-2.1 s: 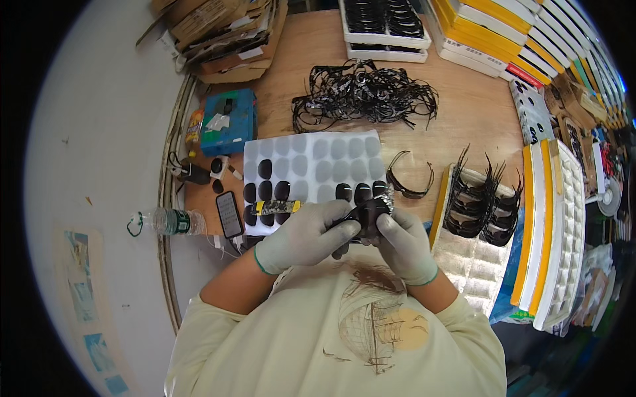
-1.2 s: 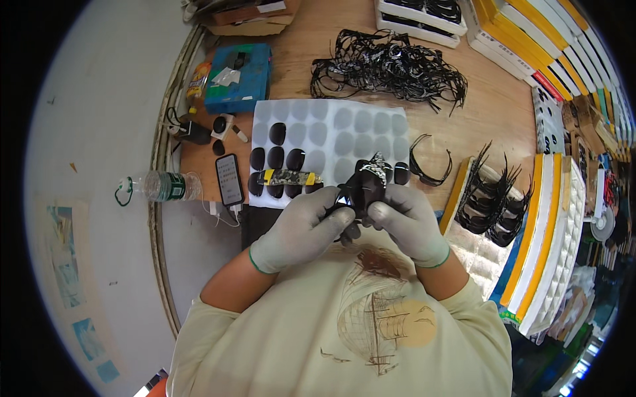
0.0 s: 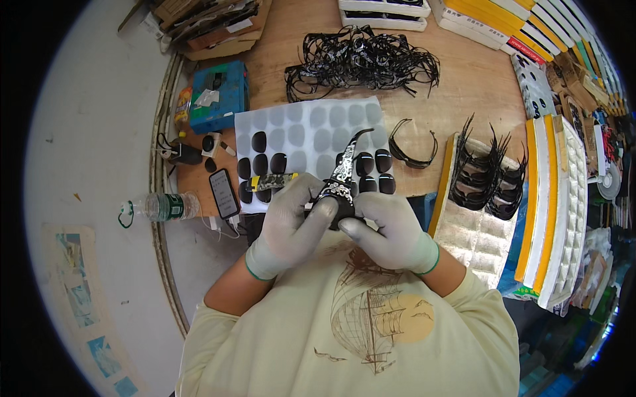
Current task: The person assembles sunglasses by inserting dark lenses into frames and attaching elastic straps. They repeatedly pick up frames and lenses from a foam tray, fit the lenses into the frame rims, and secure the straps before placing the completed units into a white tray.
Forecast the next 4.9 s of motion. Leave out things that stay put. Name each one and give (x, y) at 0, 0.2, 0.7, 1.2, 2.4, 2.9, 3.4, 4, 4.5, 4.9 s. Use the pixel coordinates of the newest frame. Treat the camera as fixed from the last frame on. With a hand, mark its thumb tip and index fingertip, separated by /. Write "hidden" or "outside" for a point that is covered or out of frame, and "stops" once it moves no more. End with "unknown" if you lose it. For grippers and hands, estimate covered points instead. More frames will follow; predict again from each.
black sunglasses with patterned arms: (336, 198) (341, 197) (348, 203) (310, 204) (354, 194) (360, 199) (365, 180) (357, 184) (370, 195) (411, 168)
dark lens: (259, 142) (259, 142) (259, 142) (259, 142) (349, 193) (357, 202) (362, 184) (351, 182) (363, 195) hidden
left hand: (331, 205)/(331, 197) (336, 225)/(336, 207) (344, 238)/(333, 194) (306, 222)/(311, 186) (341, 185)/(361, 186) (345, 195)/(345, 193) (357, 200)/(359, 192) (341, 188)/(346, 187) (361, 202)/(371, 188) (326, 190)/(339, 176)
right hand: (345, 228)/(353, 222) (352, 223)/(351, 224) (358, 229)/(359, 227) (316, 208)/(326, 153) (372, 214)/(361, 217) (377, 219)/(371, 220) (368, 207)/(374, 200) (364, 203)/(370, 199) (384, 232)/(372, 211) (415, 175)/(417, 160)

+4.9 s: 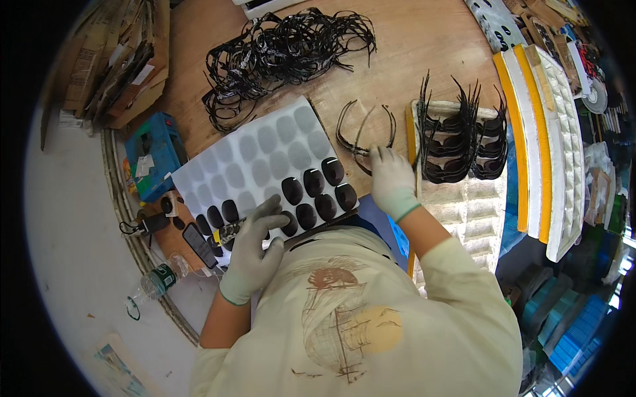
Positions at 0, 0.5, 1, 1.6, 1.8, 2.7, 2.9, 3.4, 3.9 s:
black sunglasses with patterned arms: (370, 159) (360, 138) (364, 144) (434, 194) (436, 195) (448, 193) stops
black sunglasses with patterned arms: (358, 148) (348, 137) (351, 143) (433, 187) (436, 188) (447, 185) stops
black sunglasses frame with patterned arms: hidden hidden hidden hidden hidden (192, 113) (182, 104) (187, 131) (177, 133)
dark lens: (333, 171) (333, 171) (333, 171) (333, 171) (333, 171) (365, 165) (367, 166) (335, 173) (335, 173)
left hand: (275, 241)/(283, 220) (273, 261)/(279, 244) (289, 260)/(292, 245) (323, 267)/(324, 246) (300, 252)/(301, 236) (192, 119)/(190, 123) (185, 115)/(174, 115) (197, 148)/(188, 146) (179, 147)/(178, 138)
right hand: (376, 167)/(374, 148) (356, 147)/(353, 143) (355, 152)/(353, 148) (432, 203)/(430, 191) (437, 203)/(434, 191) (373, 164)/(373, 169) (373, 166)/(374, 166) (342, 171)/(342, 153) (343, 167)/(351, 150)

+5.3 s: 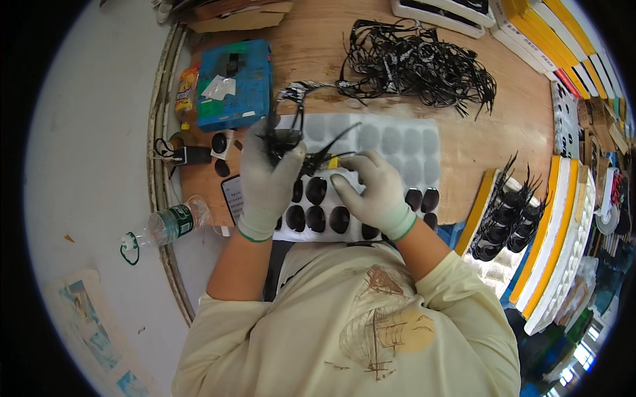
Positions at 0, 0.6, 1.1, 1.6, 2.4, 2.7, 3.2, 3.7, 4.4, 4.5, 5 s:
black sunglasses frame with patterned arms: (286, 134) (283, 146) (333, 237) (340, 256) (299, 264) (308, 276) (378, 256) (347, 281) (309, 279) (308, 280) (302, 279)
black sunglasses frame with patterned arms: (323, 89) (379, 156) (358, 163) stops
yellow and camouflage utility knife: (323, 163) (307, 157) stops
dark lens: (370, 229) (370, 229) (369, 224) (367, 221) (296, 269) (307, 282) (382, 264) (347, 289) (309, 286) (308, 287) (303, 286)
left hand: (298, 146)/(280, 124) (303, 166)/(289, 157) (333, 269)/(335, 259) (339, 285)/(338, 275) (284, 282)/(297, 272) (296, 294)/(304, 280) (363, 278)/(365, 270) (329, 299)/(328, 293) (290, 293)/(293, 281) (292, 294)/(293, 284) (286, 291)/(290, 282)
right hand: (334, 181)/(342, 163) (390, 168)/(390, 163) (366, 228)/(375, 209) (367, 231)/(376, 209) (318, 265)/(314, 260) (327, 273)/(321, 273) (398, 256)/(384, 259) (361, 271)/(345, 275) (326, 284)/(314, 282) (325, 282)/(310, 280) (321, 277)/(309, 280)

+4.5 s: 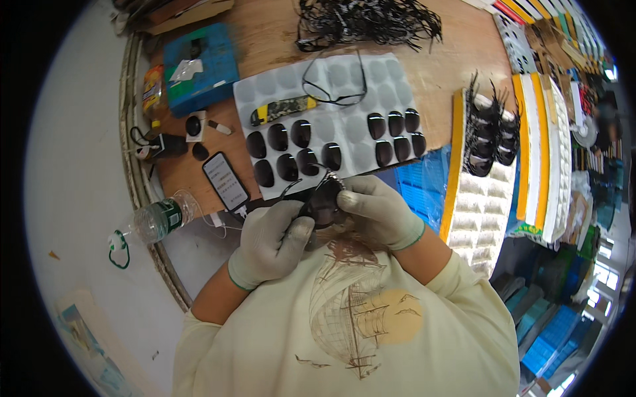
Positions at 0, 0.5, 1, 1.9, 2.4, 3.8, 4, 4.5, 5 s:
black sunglasses frame with patterned arms: (321, 202) (317, 202) (335, 204) (395, 146) (373, 159) (423, 120) (425, 120) (430, 116) (430, 116)
black sunglasses frame with patterned arms: (335, 95) (335, 95) (335, 95) (335, 95) (335, 95) (335, 95) (323, 104) (308, 117) (318, 148)
dark lens: (324, 203) (320, 203) (340, 205) (411, 156) hidden hidden hidden hidden hidden
dark lens: (332, 156) (332, 156) (332, 156) (332, 157) (366, 160) hidden hidden hidden hidden
dark lens: (376, 125) (376, 125) (376, 125) (376, 125) (376, 125) (376, 125) (376, 125) (373, 125) (354, 142)
left hand: (308, 222)/(305, 215) (301, 218)/(301, 211) (315, 230)/(314, 201) (330, 168)/(314, 146) (352, 161)/(344, 151) (328, 117)/(324, 97) (290, 95)/(296, 88) (328, 119)/(323, 92) (323, 161)/(319, 150)
right hand: (340, 195)/(323, 207) (334, 192)/(322, 207) (355, 226)/(354, 214) (419, 183)/(403, 155) (379, 185)/(373, 164) (421, 143)/(414, 126) (422, 124)/(420, 118) (372, 138)/(376, 121) (363, 145)/(364, 125)

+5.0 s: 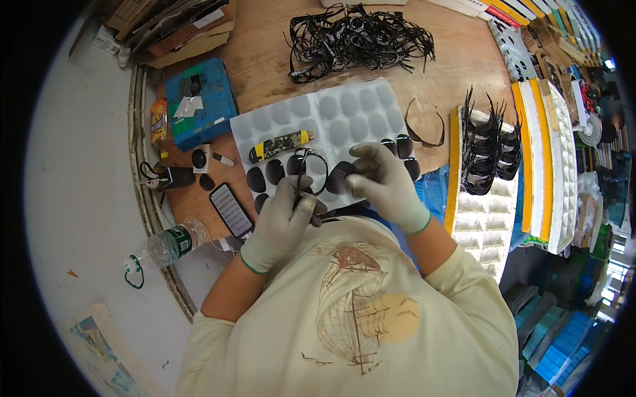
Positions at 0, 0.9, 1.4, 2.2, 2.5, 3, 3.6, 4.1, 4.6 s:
black sunglasses frame with patterned arms: (308, 184) (333, 216) (334, 219) (344, 232) (376, 185) (337, 211) (321, 224) (343, 205) (415, 142)
dark lens: (340, 178) (336, 218) (335, 223) (357, 234) (386, 206) hidden hidden hidden hidden
dark lens: (296, 166) (296, 166) (296, 166) (296, 166) (294, 166) (334, 207) (320, 225) (341, 203) hidden
left hand: (311, 198)/(310, 185) (318, 234)/(323, 230) (318, 234)/(316, 238) (322, 191)/(314, 176) (298, 169)/(287, 161) (315, 202)/(325, 196) (305, 228)/(305, 225) (341, 219)/(340, 206) (319, 86)/(312, 83)
right hand: (351, 179)/(352, 157) (355, 215)/(346, 223) (347, 230)/(339, 230) (371, 242)/(369, 221) (387, 220)/(376, 177) (353, 230)/(346, 228) (342, 239)/(338, 239) (349, 231)/(351, 218) (410, 147)/(409, 140)

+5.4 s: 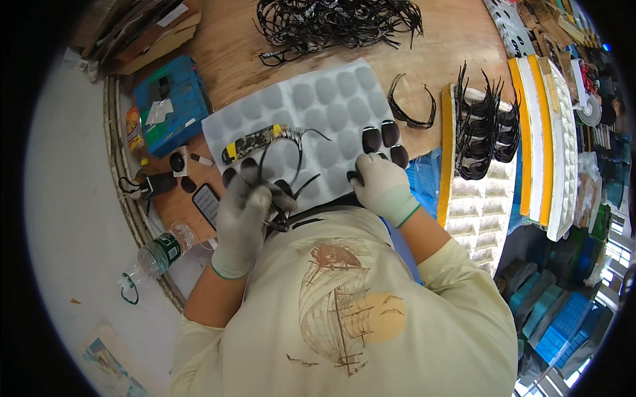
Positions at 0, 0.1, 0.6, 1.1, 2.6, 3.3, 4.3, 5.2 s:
black sunglasses frame with patterned arms: (409, 116) (409, 116) (409, 116) (409, 116) (409, 116) (409, 116) (409, 116) (435, 140)
black sunglasses frame with patterned arms: (410, 122) (410, 122) (410, 122) (410, 122) (410, 122) (410, 122) (410, 122) (433, 143)
black sunglasses frame with patterned arms: (278, 184) (273, 199) (299, 226) (291, 218) (324, 209) (309, 250) (414, 134) (425, 149)
dark lens: (355, 179) (342, 191) (300, 231) (289, 224) hidden hidden hidden hidden
dark lens: (283, 190) (283, 190) (283, 190) (283, 190) (311, 209) (306, 245) hidden hidden
left hand: (260, 190)/(268, 172) (264, 219)/(270, 209) (288, 251)/(297, 238) (281, 240)/(285, 227) (297, 207)/(294, 194) (290, 261)/(290, 240) (328, 217)/(326, 184) (339, 183)/(339, 166)
right hand: (353, 182)/(360, 170) (343, 196)/(345, 181) (314, 218)/(305, 218) (311, 204)/(304, 221) (334, 237)/(325, 204) (331, 269)/(322, 256) (414, 144)/(418, 122) (438, 153)/(436, 147)

